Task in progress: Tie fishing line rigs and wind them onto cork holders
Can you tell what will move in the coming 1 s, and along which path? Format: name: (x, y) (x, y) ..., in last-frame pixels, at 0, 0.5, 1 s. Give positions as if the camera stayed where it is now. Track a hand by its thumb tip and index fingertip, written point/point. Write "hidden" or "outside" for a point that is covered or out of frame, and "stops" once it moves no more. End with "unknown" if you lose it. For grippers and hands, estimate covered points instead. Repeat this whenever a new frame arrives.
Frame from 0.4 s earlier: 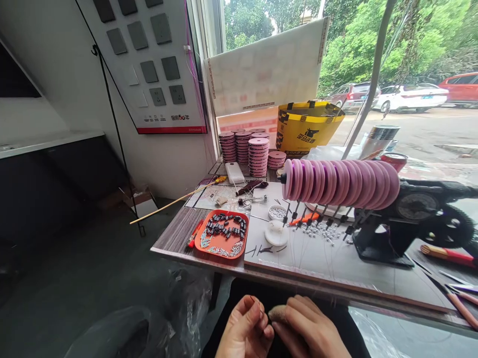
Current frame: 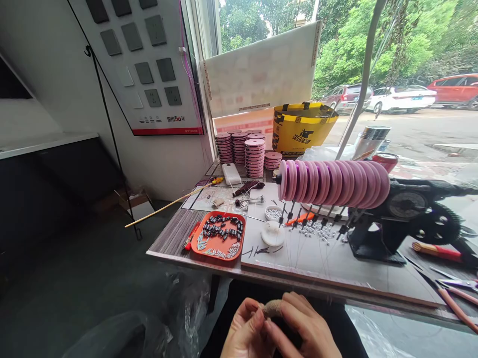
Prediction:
left hand: (262, 314)/(256, 310) (264, 313)/(261, 312) (262, 318)/(257, 331)
right hand: (266, 320)/(266, 324) (269, 319)/(268, 328) (282, 316)/(272, 321)

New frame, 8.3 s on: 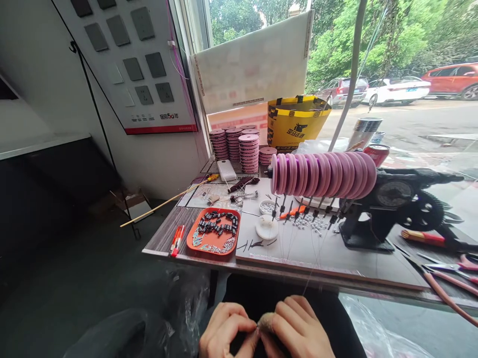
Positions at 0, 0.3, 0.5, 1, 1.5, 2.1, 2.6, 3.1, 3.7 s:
right hand: (266, 318)/(265, 333) (274, 314)/(265, 314) (281, 311)/(277, 322) (280, 309)/(281, 324) (282, 310)/(282, 326) (276, 309)/(274, 322) (291, 318)/(276, 312) (285, 306)/(282, 311) (282, 309)/(283, 316)

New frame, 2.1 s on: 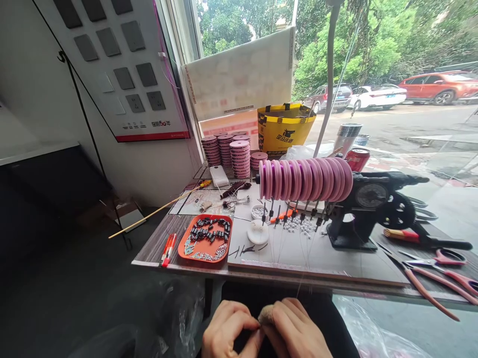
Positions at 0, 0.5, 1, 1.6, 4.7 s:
thin clear fishing line: (298, 291) (296, 287) (297, 287) (296, 287) (256, 291)
left hand: (259, 322)/(256, 336) (263, 317)/(265, 335) (261, 318)/(259, 333) (256, 327)/(262, 338) (238, 280)/(231, 283)
right hand: (267, 317)/(266, 331) (282, 325)/(267, 320) (275, 313)/(272, 319) (272, 316)/(273, 324) unknown

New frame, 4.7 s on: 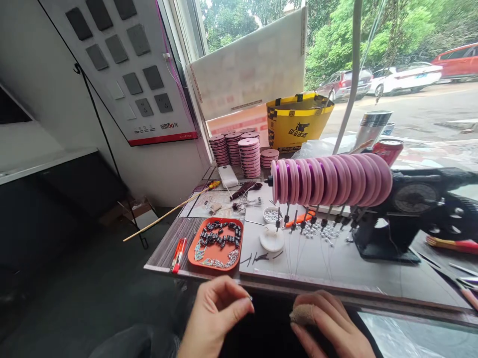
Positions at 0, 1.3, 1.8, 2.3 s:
thin clear fishing line: (273, 308) (284, 326) (286, 299) (276, 279)

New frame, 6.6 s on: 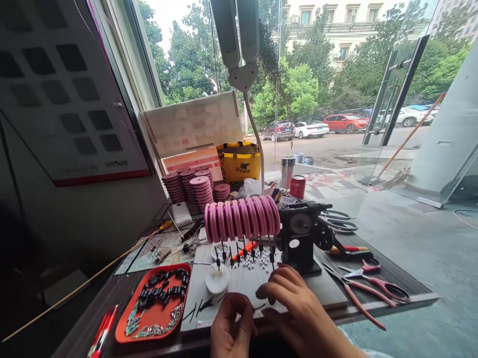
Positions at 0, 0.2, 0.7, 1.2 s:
thin clear fishing line: (258, 307) (257, 308) (257, 296) (257, 297)
left hand: (252, 304)/(250, 308) (250, 302)/(250, 309) (257, 305)/(255, 310) (255, 313)/(247, 298)
right hand: (268, 304)/(264, 309) (266, 300)/(270, 317) (267, 306)/(267, 322) (254, 321)/(261, 327)

